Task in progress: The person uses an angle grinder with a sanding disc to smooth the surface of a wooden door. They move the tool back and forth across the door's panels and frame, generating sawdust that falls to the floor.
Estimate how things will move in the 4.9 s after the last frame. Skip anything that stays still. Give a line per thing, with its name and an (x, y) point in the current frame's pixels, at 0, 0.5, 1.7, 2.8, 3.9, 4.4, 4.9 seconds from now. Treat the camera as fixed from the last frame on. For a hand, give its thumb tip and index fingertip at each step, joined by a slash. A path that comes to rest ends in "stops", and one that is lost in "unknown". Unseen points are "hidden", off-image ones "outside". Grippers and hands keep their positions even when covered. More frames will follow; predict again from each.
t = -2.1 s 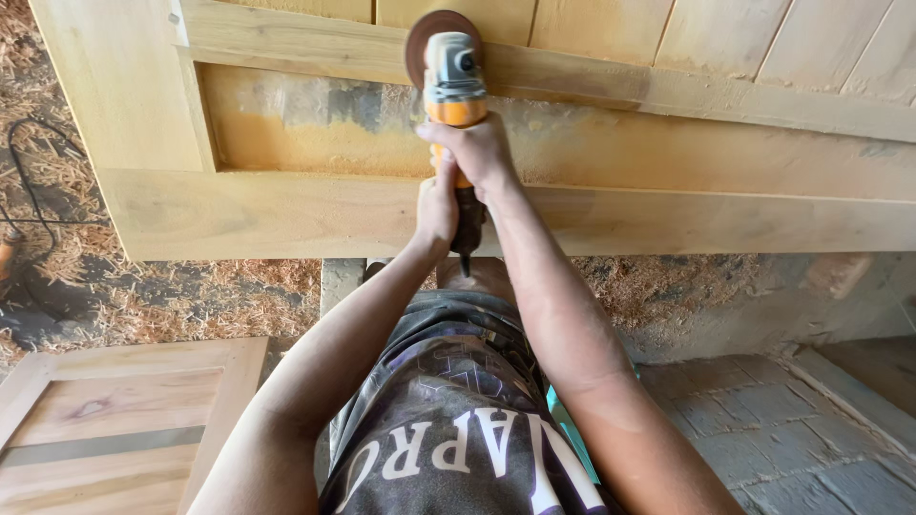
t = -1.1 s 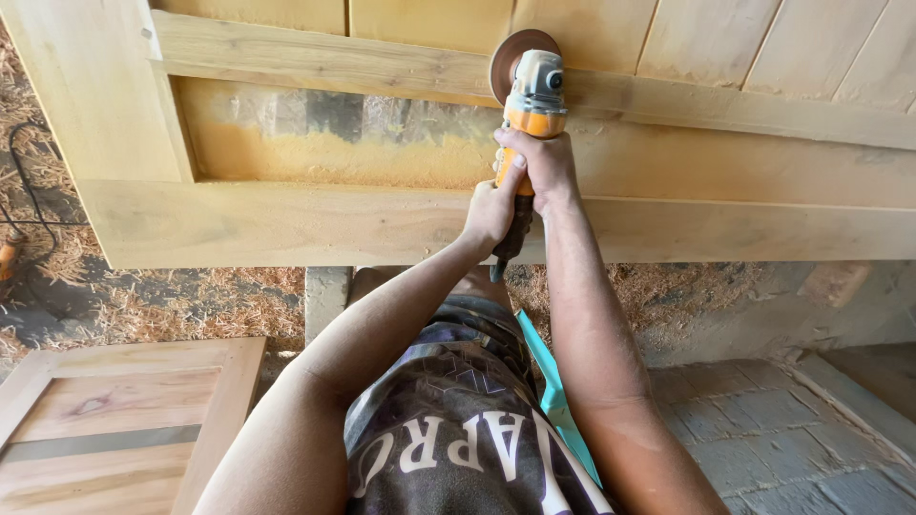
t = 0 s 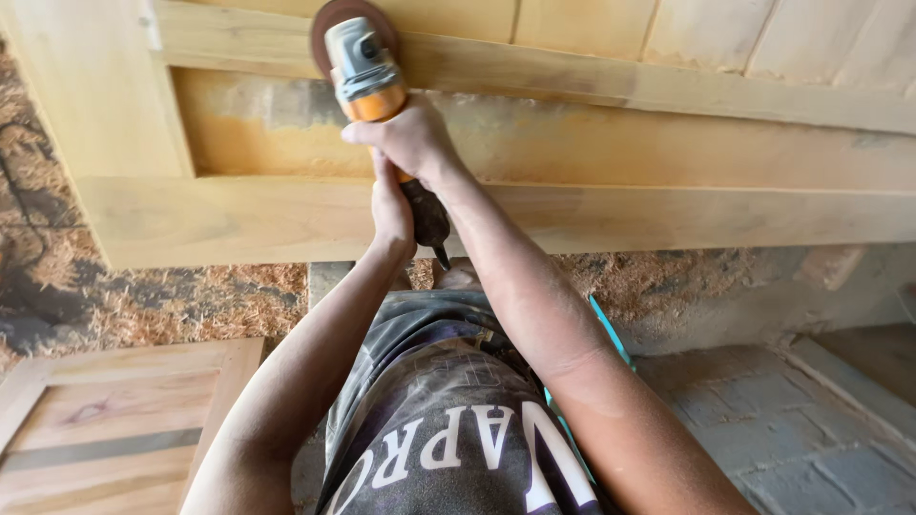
orange angle grinder with sanding disc: (376, 107) (533, 139) (595, 97) (532, 112) (681, 101) (567, 89) (463, 85)
left hand: (375, 155)/(411, 146) (522, 175)/(552, 193) (575, 135)/(589, 173) (522, 151)/(551, 163) (657, 139)/(659, 175) (550, 128)/(567, 167) (449, 127)/(486, 157)
right hand: (351, 136)/(360, 121) (512, 159)/(516, 150) (568, 107)/(570, 104) (510, 135)/(515, 124) (653, 111)/(652, 105) (538, 101)/(541, 97) (430, 105)/(439, 99)

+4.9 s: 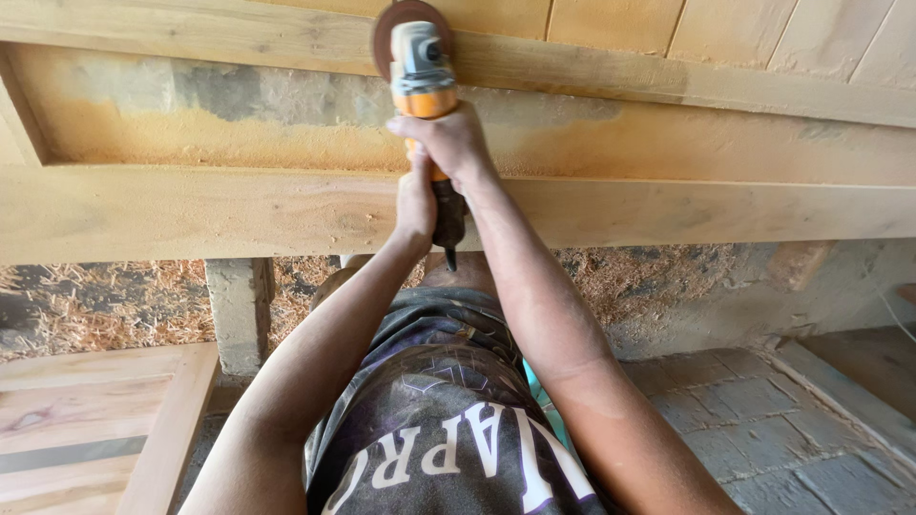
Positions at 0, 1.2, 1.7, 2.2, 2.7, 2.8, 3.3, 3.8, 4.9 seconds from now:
orange angle grinder with sanding disc: (426, 106) (623, 128) (534, 98) (412, 82) (568, 137) (601, 139) (693, 111) (585, 92) (517, 140)
left hand: (414, 146)/(454, 174) (608, 158)/(608, 192) (519, 134)/(538, 166) (405, 131)/(446, 147) (557, 172)/(584, 189) (588, 173)/(608, 200) (681, 144)/(664, 190) (568, 132)/(580, 170) (511, 177)/(540, 193)
right hand: (393, 127)/(402, 120) (596, 135)/(598, 128) (503, 108)/(507, 107) (383, 112)/(391, 100) (547, 155)/(552, 146) (579, 155)/(582, 145) (666, 115)/(664, 107) (555, 108)/(557, 105) (495, 161)/(500, 150)

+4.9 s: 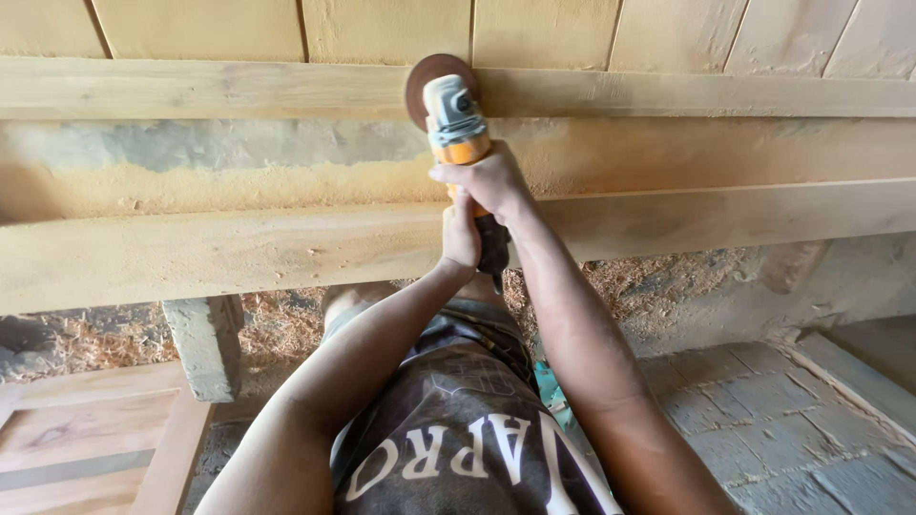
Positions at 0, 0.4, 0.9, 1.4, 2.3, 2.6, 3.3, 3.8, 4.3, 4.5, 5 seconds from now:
orange angle grinder with sanding disc: (462, 152) (582, 129) (420, 102) (252, 120) (608, 122) (582, 117) (498, 102) (372, 110) (472, 136) (579, 132) (604, 122)
left hand: (461, 188)/(493, 203) (570, 163)/(570, 205) (413, 140)/(446, 175) (263, 170)/(308, 154) (598, 154)/(606, 188) (570, 149)/(581, 182) (489, 139)/(505, 177) (371, 147)/(412, 174) (472, 171)/(502, 182) (571, 169)/(590, 196) (595, 155)/(599, 192)
right hand: (437, 174)/(443, 162) (551, 139)/(553, 132) (387, 117)/(394, 111) (227, 158)/(245, 144) (586, 132)/(586, 125) (556, 125)/(559, 122) (467, 113)/(474, 111) (342, 128)/(349, 120) (450, 154)/(454, 148) (556, 148)/(557, 140) (581, 132)/(583, 125)

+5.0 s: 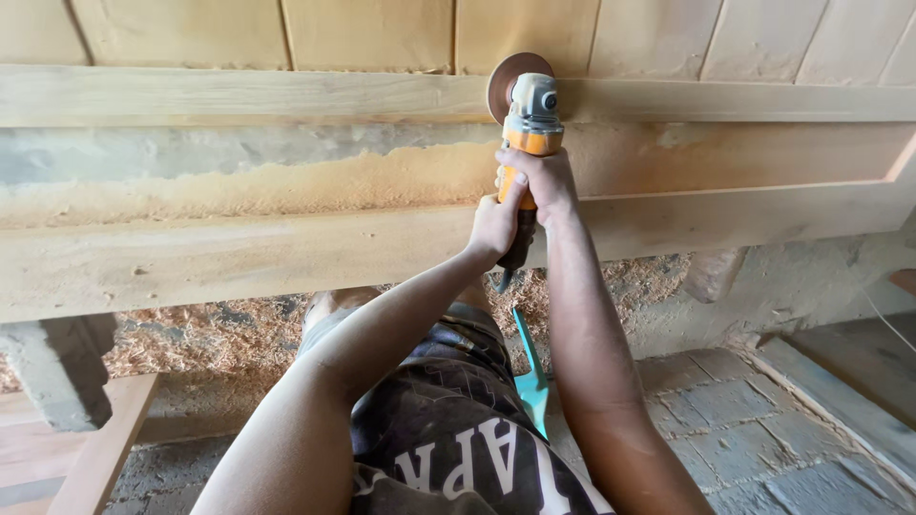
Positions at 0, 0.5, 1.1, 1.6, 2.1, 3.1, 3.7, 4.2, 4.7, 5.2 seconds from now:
orange angle grinder with sanding disc: (531, 145) (490, 139) (414, 118) (347, 129) (504, 157) (550, 150) (401, 152) (534, 167) (585, 147) (455, 106)
left hand: (523, 176)/(529, 212) (479, 172)/(492, 203) (402, 154)/(433, 190) (351, 171)/(387, 165) (498, 189)/(526, 213) (537, 181)/(546, 214) (400, 192)/(432, 184) (525, 198)/(552, 220) (573, 179)/(571, 220) (445, 142)/(468, 180)
right hand: (506, 153)/(510, 146) (459, 145)/(464, 142) (381, 128)/(388, 126) (326, 154)/(338, 141) (479, 175)/(484, 167) (523, 157)/(526, 154) (387, 179)/(395, 167) (513, 184)/(516, 174) (559, 155)/(561, 151) (421, 117)/(427, 112)

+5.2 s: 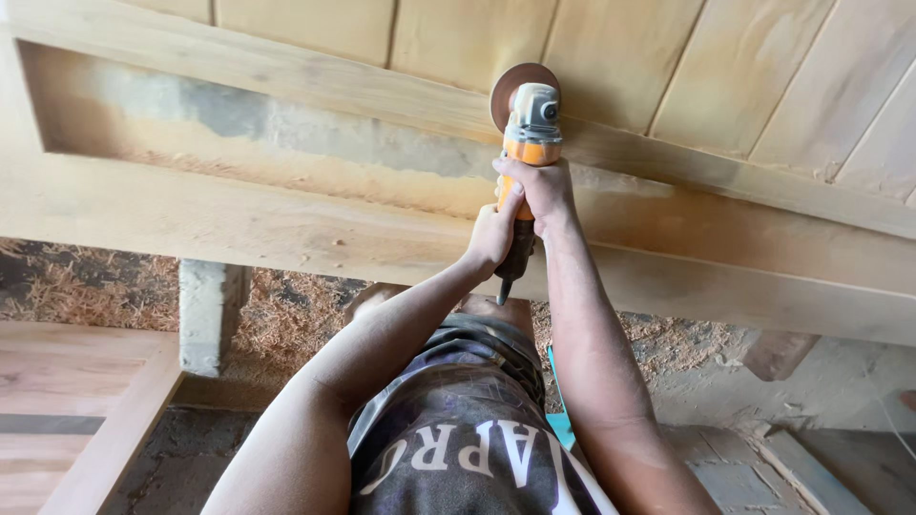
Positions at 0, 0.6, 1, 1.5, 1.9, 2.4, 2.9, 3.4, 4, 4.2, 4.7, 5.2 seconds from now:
orange angle grinder with sanding disc: (531, 154) (311, 99) (487, 174) (641, 213) (624, 208) (583, 197) (553, 182) (455, 191) (630, 235) (680, 236) (636, 225) (612, 221)
left hand: (516, 184)/(531, 220) (313, 150)/(356, 141) (478, 206)/(511, 217) (630, 238)/(640, 266) (612, 234)/(618, 264) (571, 225)/(580, 255) (537, 212)/(557, 244) (451, 230)/(480, 217) (617, 259)/(635, 287) (663, 261)/(663, 294) (620, 253)/(623, 282) (594, 247)/(604, 280)
right hand: (501, 161)/(505, 157) (287, 129)/(307, 124) (467, 194)/(472, 186) (620, 221)/(622, 214) (600, 216)/(602, 208) (557, 204)/(561, 200) (526, 192)/(529, 188) (444, 220)/(454, 208) (606, 247)/(609, 238) (657, 245)/(658, 237) (611, 234)/(613, 229) (586, 231)/(588, 225)

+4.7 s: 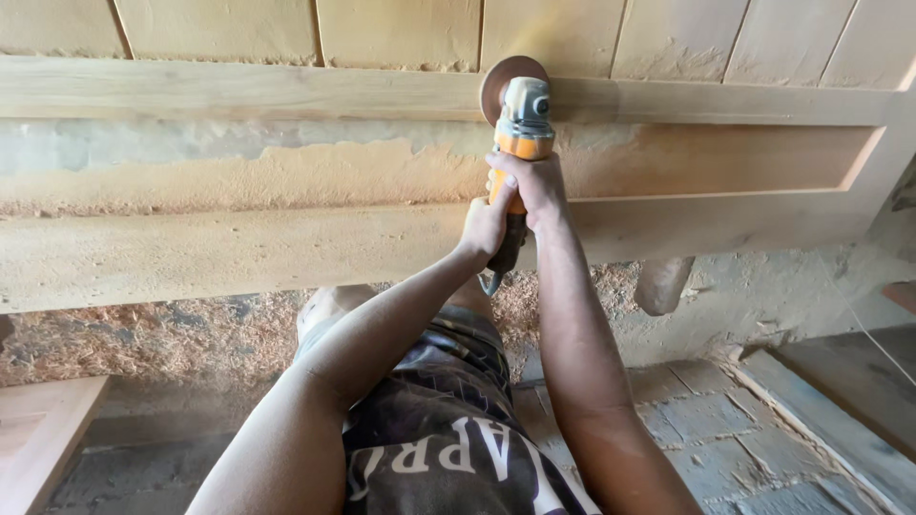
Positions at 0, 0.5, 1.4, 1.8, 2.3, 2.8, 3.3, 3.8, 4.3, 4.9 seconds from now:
orange angle grinder with sanding disc: (522, 149) (496, 146) (562, 152) (575, 164) (515, 143) (396, 109) (142, 77) (413, 127) (269, 88) (288, 115)
left hand: (511, 181)/(522, 214) (482, 177)/(502, 214) (553, 186)/(554, 221) (564, 193)/(562, 226) (504, 175)/(516, 210) (389, 143)/(417, 183) (157, 133)/(217, 135) (405, 165)/(415, 203) (261, 128)/(309, 166) (295, 152)/(337, 181)
right hand: (494, 159)/(498, 154) (466, 156)/(470, 151) (537, 162)/(541, 153) (549, 170)/(552, 161) (485, 153)/(490, 149) (361, 118)/(371, 117) (106, 102)/(128, 93) (373, 132)/(380, 127) (228, 101)/(242, 102) (253, 131)/(264, 125)

